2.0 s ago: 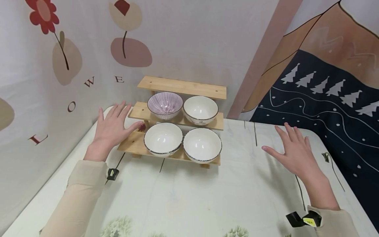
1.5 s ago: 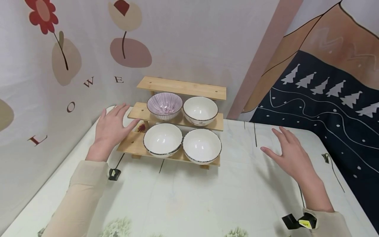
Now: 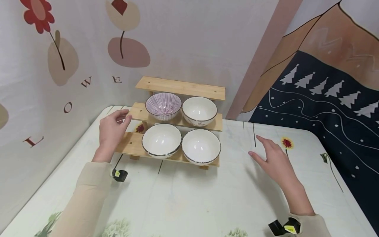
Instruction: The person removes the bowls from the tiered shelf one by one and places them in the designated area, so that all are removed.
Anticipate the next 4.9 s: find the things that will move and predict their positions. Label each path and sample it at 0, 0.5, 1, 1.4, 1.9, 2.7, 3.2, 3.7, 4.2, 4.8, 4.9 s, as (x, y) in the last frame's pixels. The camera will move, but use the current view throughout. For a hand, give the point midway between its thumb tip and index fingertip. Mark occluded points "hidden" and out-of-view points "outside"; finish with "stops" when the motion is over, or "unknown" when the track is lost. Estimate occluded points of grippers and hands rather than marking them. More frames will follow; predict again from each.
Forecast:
right hand: (250, 145) (242, 146) (235, 146) (229, 147) (220, 148) (214, 147) (212, 145) (212, 143) (212, 143) (216, 143) (217, 143)

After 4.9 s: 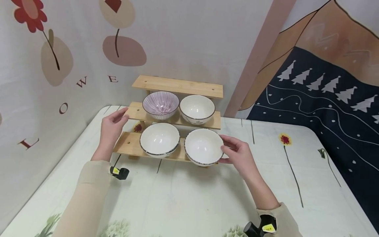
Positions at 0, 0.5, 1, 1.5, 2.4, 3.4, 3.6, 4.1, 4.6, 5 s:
white bowl with speckled dark rim: (204, 147) (210, 147) (218, 147) (226, 147) (237, 144) (241, 138) (241, 136) (240, 132) (238, 131) (236, 131)
right hand: (215, 141) (222, 142) (230, 141) (238, 141) (249, 140) (253, 136) (252, 135) (251, 132) (247, 131) (246, 132)

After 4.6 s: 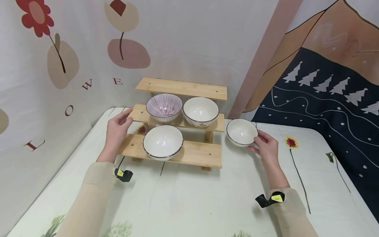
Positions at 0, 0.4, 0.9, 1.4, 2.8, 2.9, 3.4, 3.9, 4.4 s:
right hand: (252, 134) (250, 135) (250, 135) (251, 135) (249, 141) (248, 142) (243, 142) (231, 143) (215, 144)

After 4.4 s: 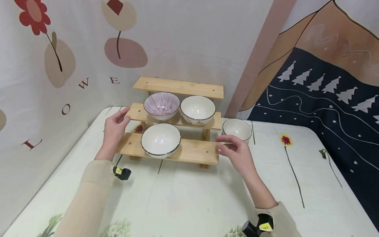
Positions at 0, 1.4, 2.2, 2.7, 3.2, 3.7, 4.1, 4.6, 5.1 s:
white bowl with speckled dark rim: (160, 140) (160, 140) (160, 141) (161, 141) (164, 143) (167, 146) (172, 148) (179, 152) (193, 155)
right hand: (212, 142) (182, 140) (171, 135) (172, 137) (174, 138) (178, 139) (183, 141) (191, 144) (205, 147)

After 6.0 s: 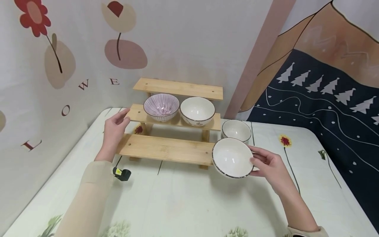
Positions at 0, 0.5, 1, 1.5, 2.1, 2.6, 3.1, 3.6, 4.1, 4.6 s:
white bowl with speckled dark rim: (233, 158) (250, 155) (258, 154) (264, 151) (269, 145) (268, 143) (267, 141) stops
right hand: (245, 153) (261, 153) (271, 153) (276, 154) (281, 150) (279, 147) (277, 145) stops

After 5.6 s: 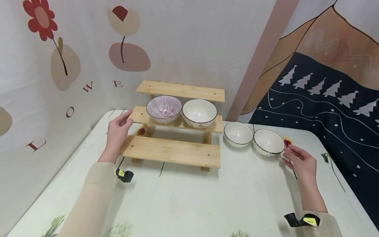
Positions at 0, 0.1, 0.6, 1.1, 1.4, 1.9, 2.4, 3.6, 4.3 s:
right hand: (282, 147) (281, 147) (280, 145) (277, 142) (273, 141) (264, 138) (249, 134) (222, 119) (210, 114)

